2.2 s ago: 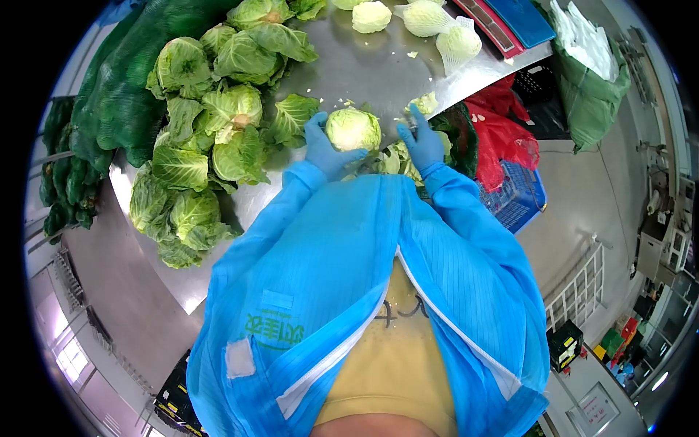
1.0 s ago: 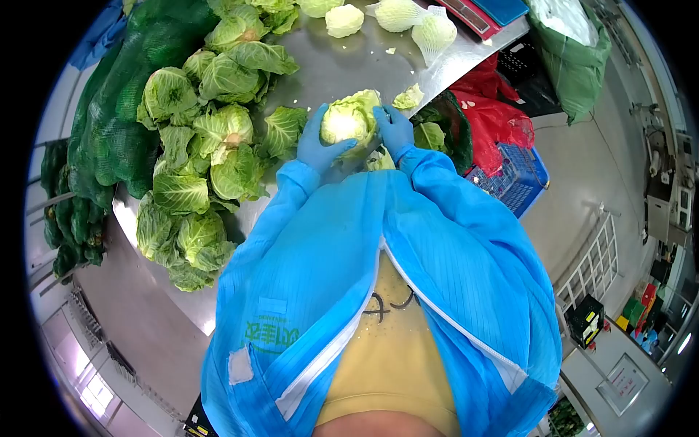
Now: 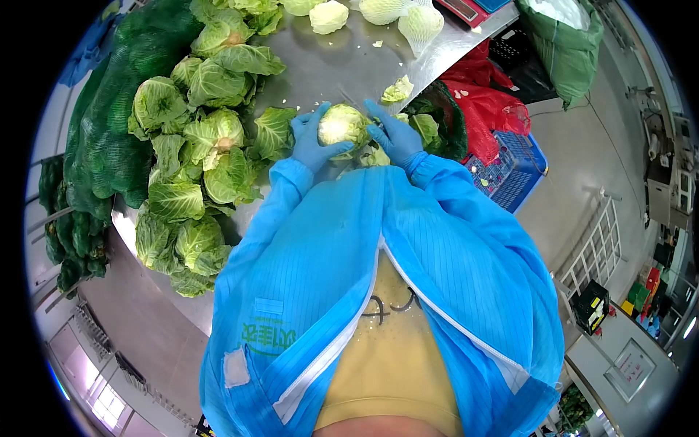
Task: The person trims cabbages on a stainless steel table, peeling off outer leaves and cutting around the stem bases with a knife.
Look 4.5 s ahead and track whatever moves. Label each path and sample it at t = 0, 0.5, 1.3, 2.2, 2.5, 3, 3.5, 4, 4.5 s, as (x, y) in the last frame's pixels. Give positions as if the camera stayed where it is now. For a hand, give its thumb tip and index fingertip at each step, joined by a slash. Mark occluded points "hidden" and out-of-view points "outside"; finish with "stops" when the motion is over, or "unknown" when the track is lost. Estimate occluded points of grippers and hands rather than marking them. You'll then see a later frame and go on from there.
pale green cabbage head: (343, 128) (340, 127) (344, 129) (341, 129) (342, 129) (348, 127) (348, 139) stops
small knife: (362, 109) (347, 119) (376, 107) (352, 120) (349, 121) (375, 117) (386, 110) (358, 106) (417, 108)
left hand: (351, 148)/(324, 108) (349, 150)/(318, 108) (355, 154)/(322, 111) (357, 148)/(323, 116) (356, 148)/(322, 114) (361, 149)/(324, 114) (350, 163)/(327, 116) (338, 163)/(323, 120) (340, 170)/(333, 120)
right hand: (371, 127)/(375, 101) (360, 132)/(358, 102) (367, 108)/(376, 100) (365, 138)/(369, 113) (364, 139)/(368, 113) (374, 124)/(377, 109) (377, 112)/(385, 112) (357, 119)/(359, 106) (402, 116)/(412, 113)

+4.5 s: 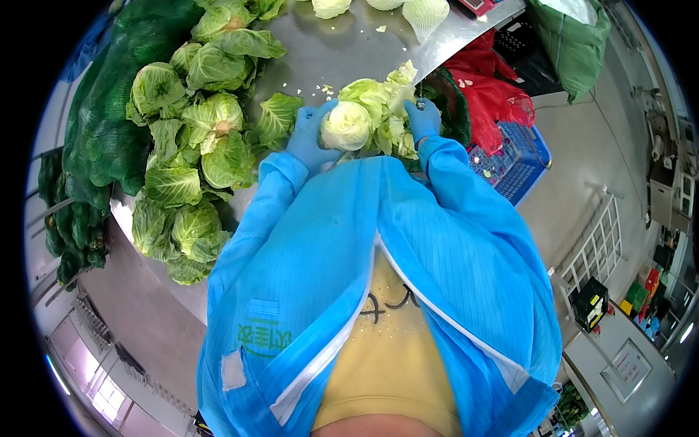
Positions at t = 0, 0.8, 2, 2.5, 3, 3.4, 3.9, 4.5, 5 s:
pale green cabbage head: (346, 126) (335, 127) (361, 105) (365, 104) (360, 117) (342, 120) (346, 114) (350, 101) (355, 97)
small knife: (421, 94) (380, 91) (370, 100) (390, 100) (390, 87) (423, 98) (381, 98) (354, 100) (359, 95)
pale cabbage leaf piece: hidden (359, 78) (325, 85) (325, 85) (325, 85) (325, 85) hidden hidden hidden
left hand: (340, 154)/(334, 103) (341, 140)/(311, 126) (366, 128)/(345, 85) (370, 127)/(349, 86) (359, 143)/(346, 101) (349, 148)/(322, 104) (343, 132)/(329, 87) (361, 128)/(328, 80) (366, 120)/(334, 76)
right hand: (404, 101)/(416, 99) (364, 104)/(376, 100) (381, 118)/(387, 93) (388, 108)/(392, 92) (387, 103)/(397, 100) (407, 106)/(416, 106) (381, 125)/(386, 105) (364, 122)/(381, 93) (368, 114)/(381, 90)

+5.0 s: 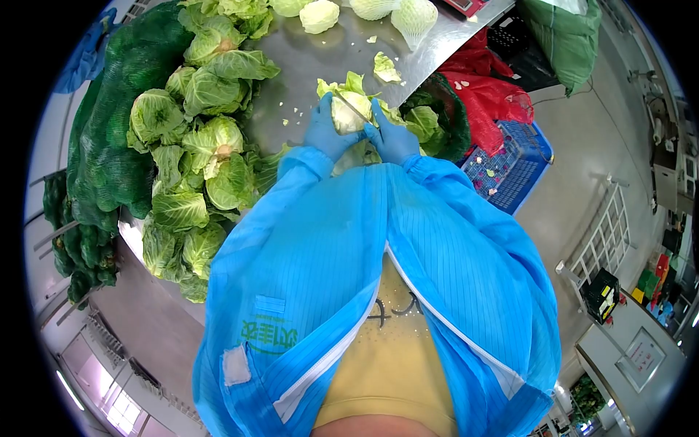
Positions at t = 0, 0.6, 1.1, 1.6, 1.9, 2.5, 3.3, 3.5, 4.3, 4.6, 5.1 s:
pale green cabbage head: (351, 113) (356, 111) (349, 116) (340, 119) (343, 121) (355, 130) (358, 134) (359, 134) (344, 122) (328, 133) (333, 133)
small knife: (355, 110) (377, 112) (395, 101) (362, 90) (364, 82) (341, 63) (363, 93) (366, 98) (375, 109) (395, 96) (415, 72)
large light green cabbage leaf: hidden hidden hidden hidden hidden hidden hidden hidden hidden (364, 112) (367, 96)
left hand: (363, 135)/(328, 93) (372, 134)/(330, 94) (361, 140)/(325, 99) (352, 142)/(322, 102) (351, 144)/(324, 101) (352, 154)/(351, 106) (357, 159)/(350, 107) (358, 159)/(353, 108) (355, 144)/(333, 103) (330, 140)/(321, 124) (322, 138)/(339, 150)
right hand: (365, 129)/(376, 103) (374, 113)/(381, 102) (382, 102)/(390, 100) (353, 106)/(364, 94) (362, 100)/(370, 99) (361, 81)/(368, 72) (357, 120)/(361, 106) (363, 116)/(362, 108) (365, 133)/(371, 110) (383, 118)/(388, 106) (399, 101)/(405, 93)

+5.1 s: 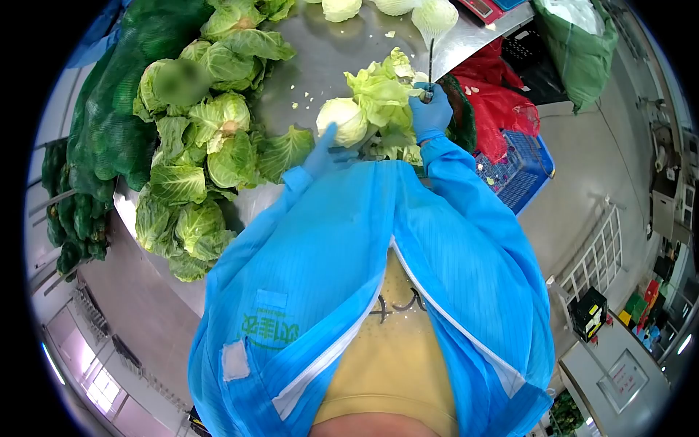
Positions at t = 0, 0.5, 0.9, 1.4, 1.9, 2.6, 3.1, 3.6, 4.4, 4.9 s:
pale green cabbage head: (342, 121) (360, 118) (353, 115) (353, 115) (355, 114) (359, 125) (358, 124) (357, 126) (352, 115) (359, 117)
small knife: (430, 70) (437, 78) (363, 111) (359, 112) (374, 112) (384, 74) (450, 83) (357, 87) (379, 114) (385, 101)
large light green cabbage leaf: (382, 87) (399, 79) stops
left hand: (331, 124)/(345, 139) (368, 147)/(350, 99) (360, 136)/(330, 101) (365, 140)/(332, 102) (367, 136)/(335, 98) (363, 151)/(345, 101) (360, 152)/(342, 98) (366, 154)/(348, 99) (365, 140)/(332, 94) (357, 146)/(357, 88)
right hand: (411, 97)/(418, 90) (425, 101)/(441, 88) (374, 130)/(377, 101) (373, 125)/(372, 100) (373, 121)/(375, 101) (384, 99)/(388, 87) (431, 108)/(443, 96) (358, 119)/(364, 101) (370, 132)/(375, 105) (376, 106)/(377, 94)

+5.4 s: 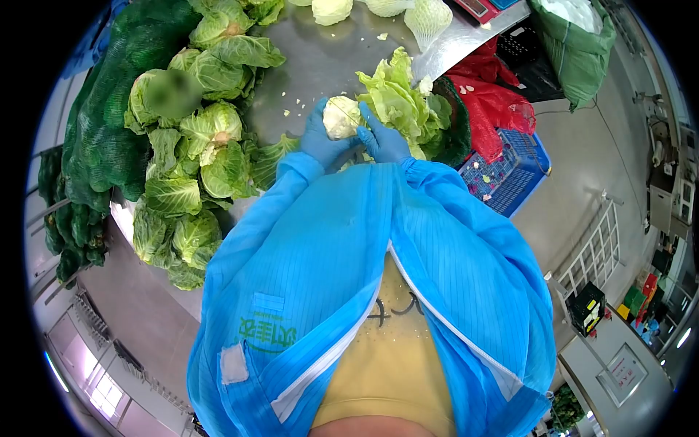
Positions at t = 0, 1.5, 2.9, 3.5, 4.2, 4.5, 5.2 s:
pale green cabbage head: (342, 117) (350, 114) (345, 132) (344, 132) (347, 128) stops
small knife: (354, 117) (372, 108) (401, 77) (340, 104) (347, 105) (366, 107) (356, 102)
left hand: (364, 142)/(332, 101) (365, 139)/(326, 101) (347, 159)/(332, 112) (352, 152)/(337, 109) (359, 149)/(336, 104) stops
right hand: (359, 130)/(364, 104) (369, 112)/(374, 101) (391, 95)/(402, 79) (348, 119)/(353, 116) (351, 126)/(357, 118) (354, 120)/(359, 118) (350, 127)/(363, 116)

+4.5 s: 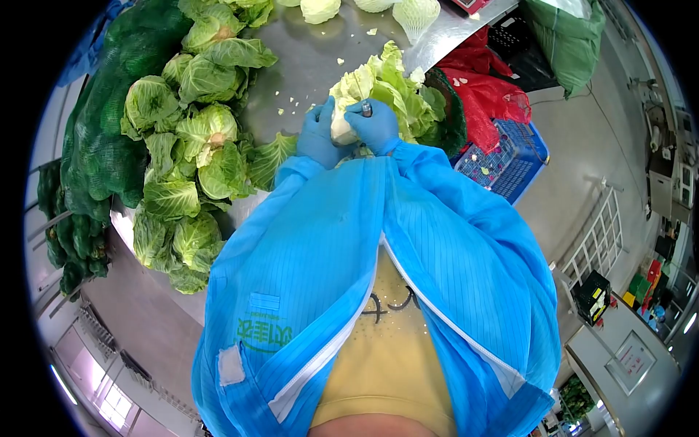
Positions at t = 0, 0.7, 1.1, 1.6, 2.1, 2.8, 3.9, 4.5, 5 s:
pale green cabbage head: (344, 122) (343, 121) (338, 120) (327, 122) (321, 126) (344, 122) (317, 127) (307, 123) (315, 123)
small knife: (358, 101) (348, 97) (345, 99) (367, 109) (383, 84) hidden (339, 126) (334, 113) (330, 103)
left hand: (356, 143)/(329, 98) (356, 140)/(328, 98) (356, 143)/(320, 102) (343, 144)/(311, 106) (324, 146)/(316, 118) (344, 148)/(309, 92) (334, 143)/(306, 115) (321, 132)/(302, 110) (319, 137)/(297, 106)
right hand: (347, 114)/(352, 113) (344, 121)/(356, 110) (346, 120)/(353, 109) (351, 124)/(358, 112) (366, 111)/(371, 111) (373, 95)/(349, 103) (333, 135)/(338, 114) (328, 134)/(332, 117) (328, 127)/(337, 118)

